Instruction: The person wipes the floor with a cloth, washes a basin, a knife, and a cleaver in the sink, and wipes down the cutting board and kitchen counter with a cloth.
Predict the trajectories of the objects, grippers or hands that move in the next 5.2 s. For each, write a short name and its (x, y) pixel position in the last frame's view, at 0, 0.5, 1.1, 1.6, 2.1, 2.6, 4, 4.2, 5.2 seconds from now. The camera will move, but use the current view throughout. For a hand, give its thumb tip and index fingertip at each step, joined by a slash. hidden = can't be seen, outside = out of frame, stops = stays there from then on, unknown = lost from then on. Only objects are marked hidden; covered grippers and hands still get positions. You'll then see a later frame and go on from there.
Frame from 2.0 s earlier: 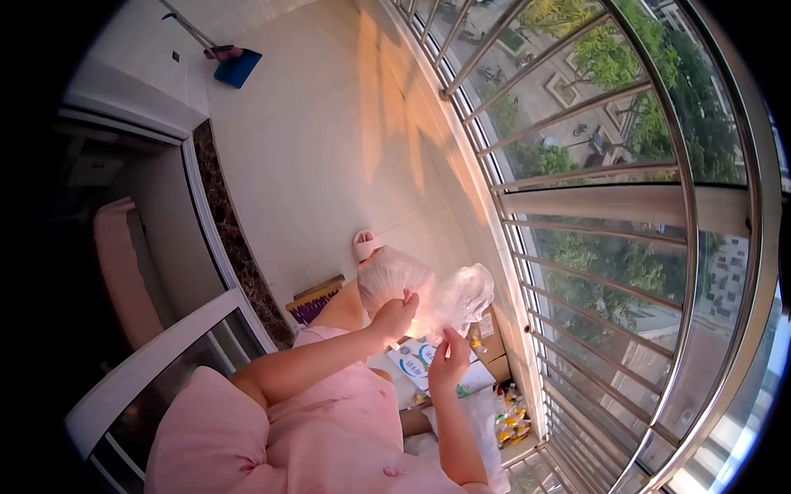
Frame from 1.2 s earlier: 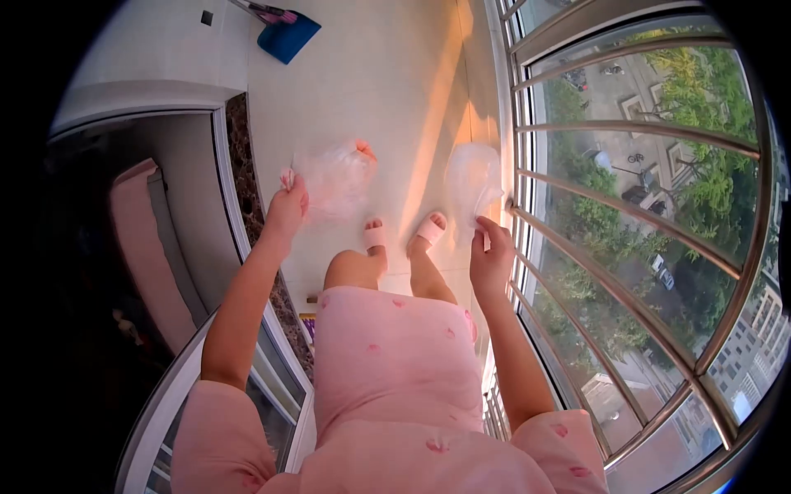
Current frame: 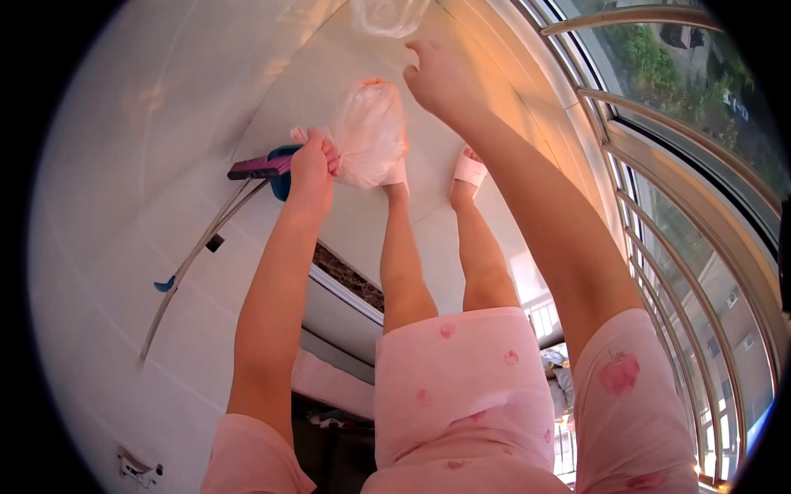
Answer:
filled knotted plastic bag: (368, 133) (360, 34) (383, 9) (383, 9) (383, 9) hidden hidden hidden hidden
left hand: (318, 126)/(323, 150) (322, 7)/(327, 10) (366, 22)/(353, 21) (375, 199)/(364, 204) (395, 290)/(381, 292) (547, 416)/(549, 409) (293, 435)/(294, 433) (237, 437)/(237, 434) (213, 416)/(213, 415)
right hand: (419, 71)/(416, 49) (526, 272)/(531, 263) (503, 280)/(507, 272) (495, 320)/(520, 309) (503, 420)/(510, 410) (456, 472)/(456, 466) (246, 451)/(244, 445) (232, 442)/(230, 436) (194, 418)/(194, 414)

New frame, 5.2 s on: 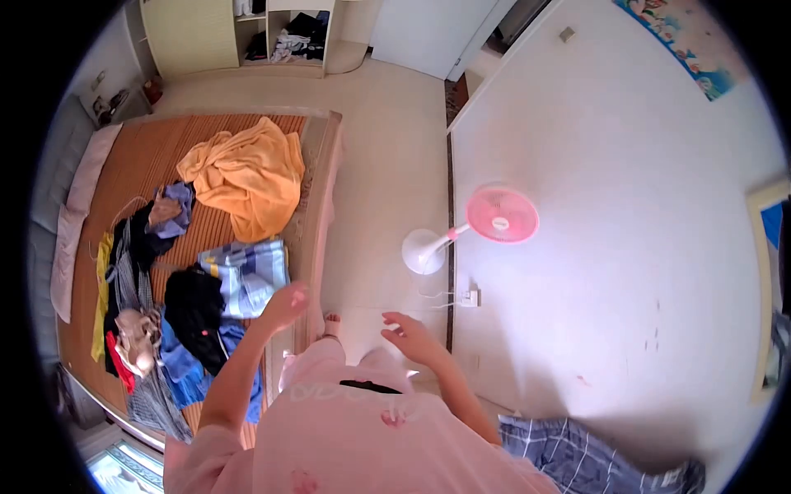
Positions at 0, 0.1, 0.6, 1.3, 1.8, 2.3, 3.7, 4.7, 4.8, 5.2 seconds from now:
left hand: (308, 305)/(308, 288) (342, 236)/(345, 222) (317, 149)/(314, 157) (423, 22)/(424, 22) (450, 13)/(449, 15) (457, 1)/(457, 3) (370, 1)/(369, 1) (448, 9)/(449, 11) (459, 11)/(460, 14) (486, 18)/(486, 20)
right hand: (386, 332)/(387, 315) (397, 273)/(396, 260) (453, 76)/(450, 78) (464, 22)/(464, 25) (478, 10)/(477, 13) (474, 5)/(473, 7) outside (464, 15)/(463, 17) (476, 16)/(475, 19) (498, 28)/(496, 31)

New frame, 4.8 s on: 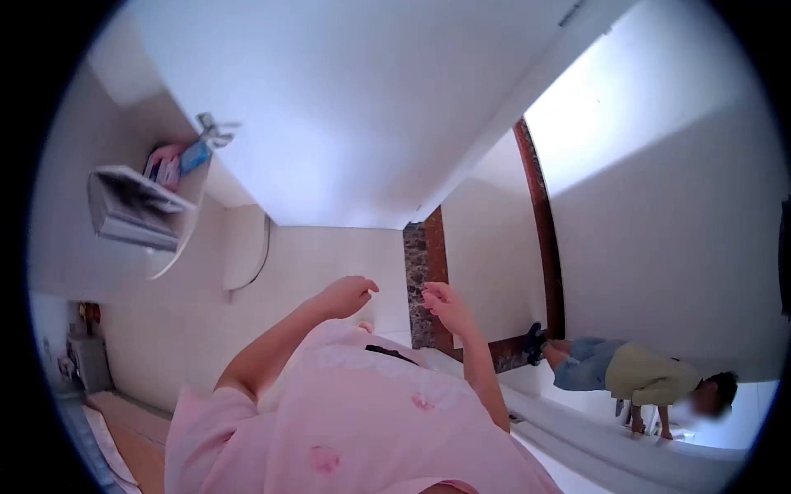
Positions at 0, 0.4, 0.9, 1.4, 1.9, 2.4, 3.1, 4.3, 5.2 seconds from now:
left hand: (367, 295)/(374, 292) (469, 216)/(469, 217) (569, 169)/(565, 171) (529, 108)/(524, 109) (531, 38)/(530, 38) (482, 15)/(477, 16) outside outside outside
right hand: (426, 295)/(426, 288) (505, 239)/(500, 237) (567, 177)/(561, 179) (566, 96)/(560, 98) (542, 53)/(538, 53) (508, 13)/(506, 14) outside outside outside

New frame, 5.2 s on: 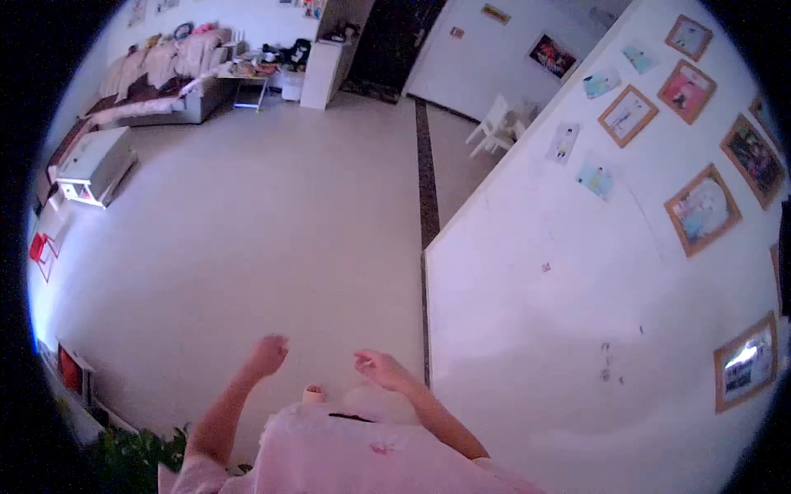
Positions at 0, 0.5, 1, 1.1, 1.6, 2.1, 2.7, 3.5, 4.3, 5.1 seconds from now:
left hand: (284, 351)/(285, 347) (324, 237)/(321, 240) (324, 167)/(321, 171) (335, 148)/(332, 149) (438, 114)/(438, 116) (475, 134)/(472, 135) (553, 164)/(552, 166) (567, 205)/(565, 204) (602, 266)/(600, 268) (623, 292)/(621, 294)
right hand: (356, 368)/(357, 356) (408, 212)/(409, 213) (423, 126)/(423, 129) (431, 123)/(431, 126) (484, 125)/(484, 129) (553, 143)/(553, 145) (596, 157)/(595, 164) (607, 169)/(603, 171) (609, 250)/(606, 254) (634, 295)/(631, 302)

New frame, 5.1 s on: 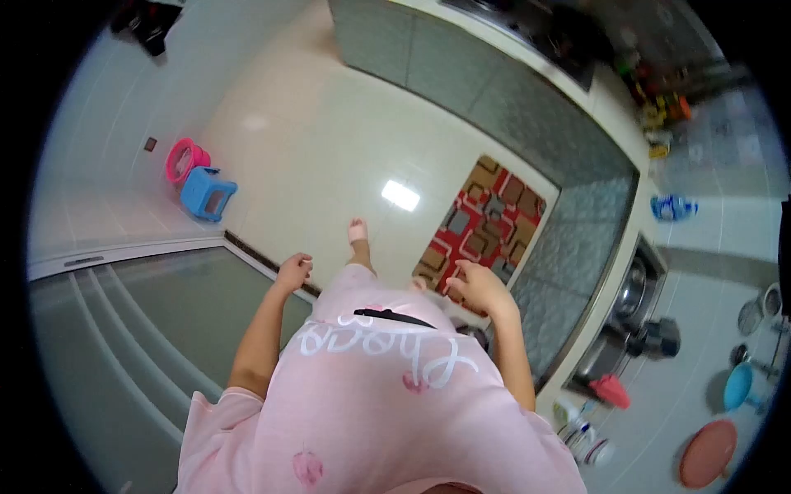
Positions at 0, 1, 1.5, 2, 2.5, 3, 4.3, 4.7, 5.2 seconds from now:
left hand: (308, 267)/(308, 264) (294, 105)/(295, 106) (334, 1)/(338, 1) outside outside outside outside outside outside
right hand: (451, 281)/(460, 264) (373, 15)/(381, 16) outside outside outside outside outside outside outside

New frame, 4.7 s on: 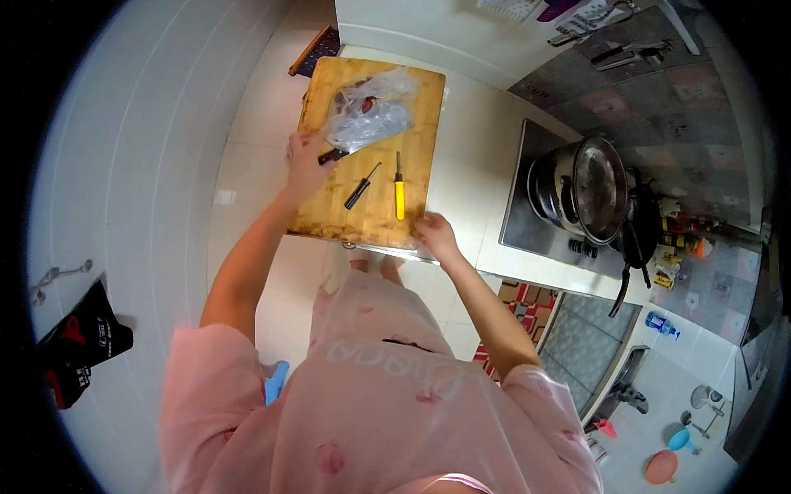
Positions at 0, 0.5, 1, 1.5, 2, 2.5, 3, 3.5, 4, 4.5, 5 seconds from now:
clear plastic bag with red dates: (370, 111) (370, 111) (378, 102) (357, 89) (196, 201) (140, 212) (154, 106) outside outside outside hidden
yellow-handled tool: (399, 193) (382, 179) (389, 176) (395, 190) (395, 190) (395, 190) (395, 190) (395, 190) (395, 190) hidden hidden
small black-handled tool: (361, 189) (360, 189) (382, 185) (385, 200) (385, 200) (385, 200) (385, 200) (385, 200) (385, 200) hidden hidden
left hand: (330, 161)/(322, 133) (328, 171)/(320, 156) (346, 104)/(340, 92) (314, 69)/(329, 65) (172, 208)/(170, 208) (122, 209)/(124, 210) (137, 112)/(144, 111) outside outside outside (307, 44)/(303, 46)
right hand: (417, 223)/(424, 214) (358, 190)/(394, 176) (375, 200)/(403, 176) (390, 87)/(384, 96) (204, 186)/(204, 174) (146, 195)/(147, 201) (167, 89)/(170, 95) outside outside outside (344, 56)/(350, 72)

